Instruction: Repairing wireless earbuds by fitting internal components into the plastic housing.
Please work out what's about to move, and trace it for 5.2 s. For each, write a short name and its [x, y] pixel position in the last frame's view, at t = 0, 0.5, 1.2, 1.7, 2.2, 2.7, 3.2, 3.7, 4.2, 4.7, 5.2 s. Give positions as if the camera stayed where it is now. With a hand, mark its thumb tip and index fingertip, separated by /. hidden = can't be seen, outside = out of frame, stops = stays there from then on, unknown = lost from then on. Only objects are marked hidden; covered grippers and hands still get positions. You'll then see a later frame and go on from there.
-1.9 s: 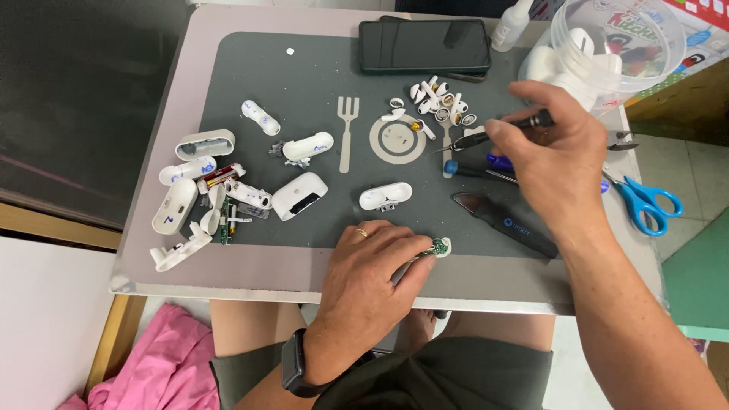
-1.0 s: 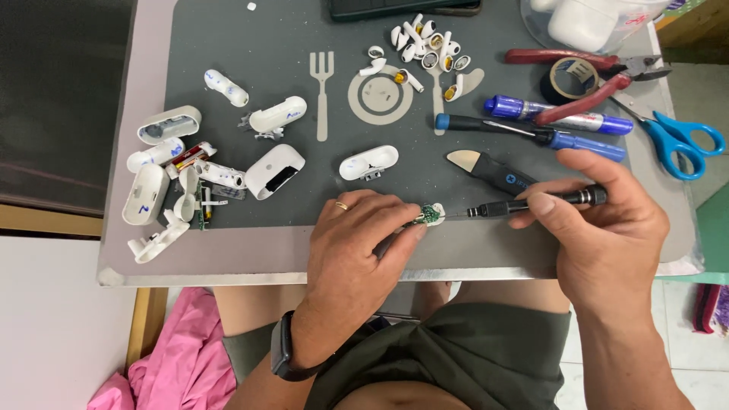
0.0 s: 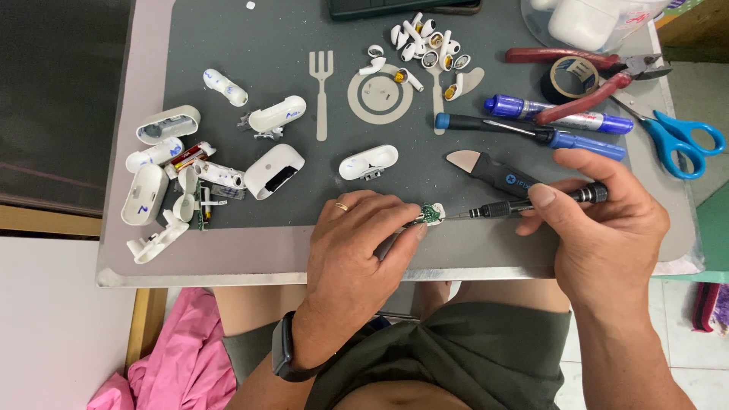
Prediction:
black precision screwdriver: [526, 205] [526, 204] [525, 205] [527, 208] [526, 211] [528, 209] [525, 212] [522, 215] [529, 234] [539, 210] [527, 207]
left hand: [418, 230]/[416, 213] [418, 229]/[417, 212] [418, 229]/[416, 212] [419, 232]/[411, 199] [442, 219]/[441, 214] [438, 218]/[435, 207] [433, 220]/[431, 221] [434, 214]/[430, 217] [431, 212]/[434, 219] [428, 217]/[423, 201] [426, 219]/[425, 203]
right hand: [540, 193]/[559, 154] [536, 192]/[557, 156] [537, 202]/[568, 150] [539, 220]/[586, 150] [538, 219]/[577, 150] [540, 215]/[580, 147] [541, 220]/[582, 152] [531, 225]/[576, 159] [510, 244]/[566, 182] [526, 218]/[566, 141] [512, 219]/[540, 141]

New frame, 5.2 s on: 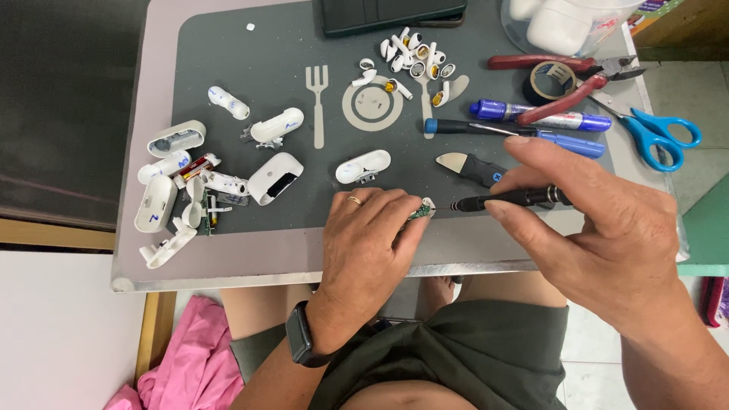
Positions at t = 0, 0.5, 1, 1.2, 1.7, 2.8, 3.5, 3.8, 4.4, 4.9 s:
black precision screwdriver: [510, 200] [501, 202] [467, 194] [464, 193] [521, 200] [510, 201] [511, 202] [511, 203] [514, 206] [506, 204]
right hand: [497, 213]/[517, 139] [486, 213]/[492, 145] [458, 201]/[438, 152] [459, 202]/[433, 150] [523, 210]/[561, 141] [513, 213]/[547, 144] [513, 212]/[546, 150] [514, 214]/[548, 155] [512, 216]/[541, 161] [505, 211]/[513, 158]

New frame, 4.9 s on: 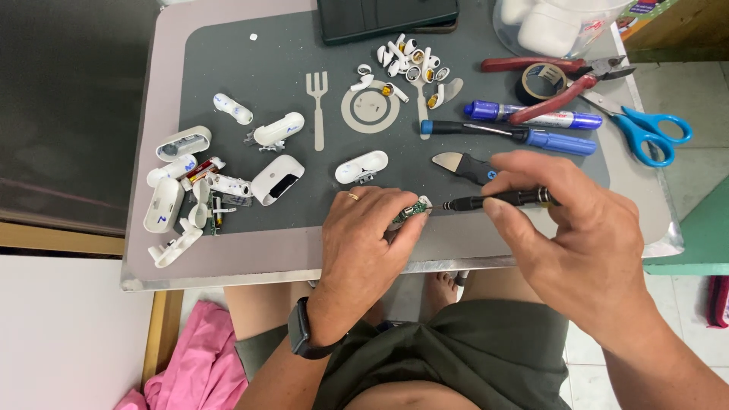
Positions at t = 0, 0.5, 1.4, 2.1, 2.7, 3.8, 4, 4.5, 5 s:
black precision screwdriver: [498, 200] [467, 181] [443, 186] [443, 184] [463, 179] [461, 185] [464, 177] stops
left hand: [419, 215]/[415, 203] [419, 215]/[415, 202] [415, 216]/[420, 201] [415, 217]/[411, 207] [417, 219]/[413, 207] [409, 225]/[410, 204] [404, 238]/[411, 199] [399, 229]/[405, 197] [397, 226]/[401, 201]
right hand: [497, 207]/[502, 156] [451, 186]/[439, 153] [418, 189]/[399, 146] [420, 188]/[396, 144] [439, 184]/[483, 168] [443, 192]/[480, 178] [465, 184]/[486, 172] [461, 191]/[457, 190] [466, 190]/[457, 182]

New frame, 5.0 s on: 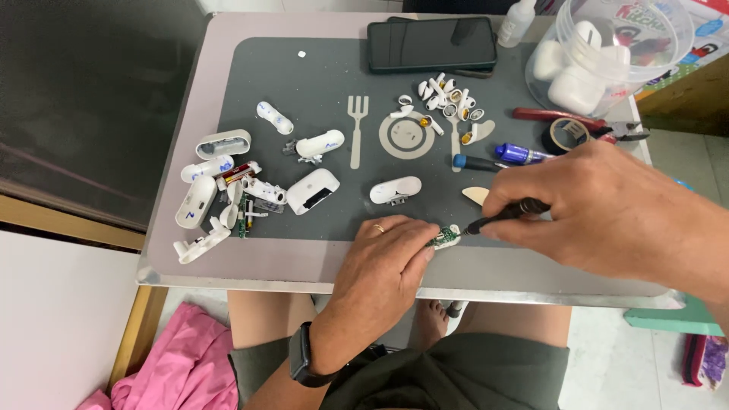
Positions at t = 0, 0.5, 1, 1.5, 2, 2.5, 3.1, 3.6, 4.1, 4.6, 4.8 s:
black precision screwdriver: [506, 213] [512, 207] [473, 150] [487, 164] [518, 266] [511, 271] [508, 270] [508, 269] [508, 269] [574, 272] [546, 256]
right hand: [505, 230]/[496, 221] [486, 231]/[492, 209] [473, 161]/[471, 145] [489, 172]/[487, 158] [525, 279]/[532, 262] [517, 286]/[521, 263] [516, 281]/[521, 265] [515, 281]/[518, 262] [512, 284]/[517, 265] [560, 269]/[562, 259] [540, 255]/[537, 215]

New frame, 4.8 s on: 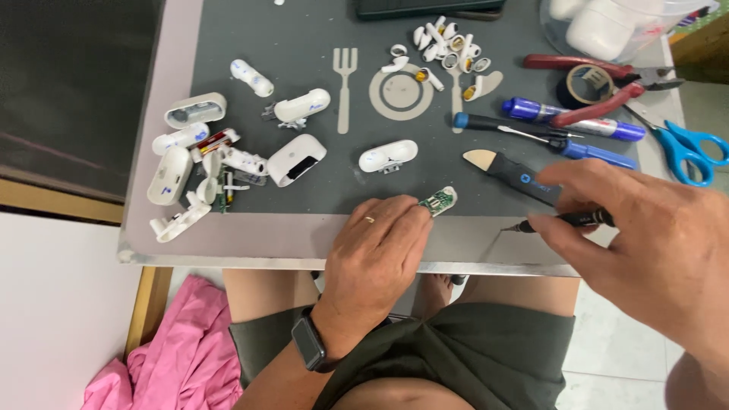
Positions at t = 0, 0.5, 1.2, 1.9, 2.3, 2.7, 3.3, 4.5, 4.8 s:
black precision screwdriver: [557, 223] [545, 223] [514, 223] [504, 221] [485, 206] [518, 201] [521, 209] stops
right hand: [550, 223]/[549, 178] [528, 233]/[537, 174] [493, 231]/[504, 185] [483, 230]/[489, 185] [470, 214]/[444, 159] [505, 213]/[502, 150] [502, 221]/[503, 154] [505, 217]/[510, 157] [504, 217]/[509, 156]

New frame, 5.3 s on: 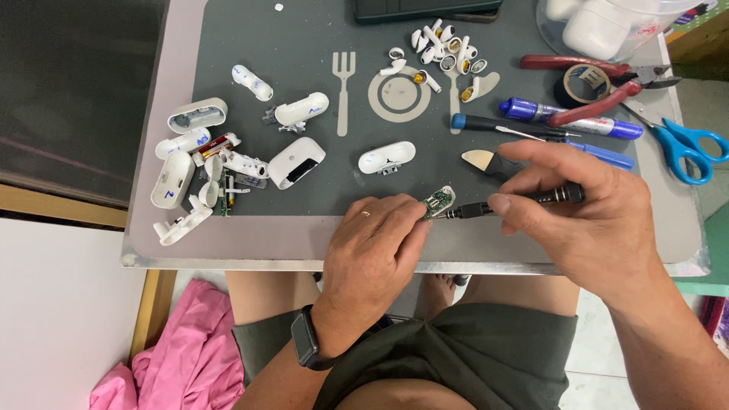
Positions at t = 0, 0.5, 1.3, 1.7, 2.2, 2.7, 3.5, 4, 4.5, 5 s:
right hand: [498, 211]/[504, 151] [500, 206]/[505, 155] [503, 195]/[504, 159] [507, 194]/[507, 159] [507, 197]/[508, 160] [507, 195]/[507, 162] [508, 197]/[510, 160] [511, 199]/[515, 160] stops

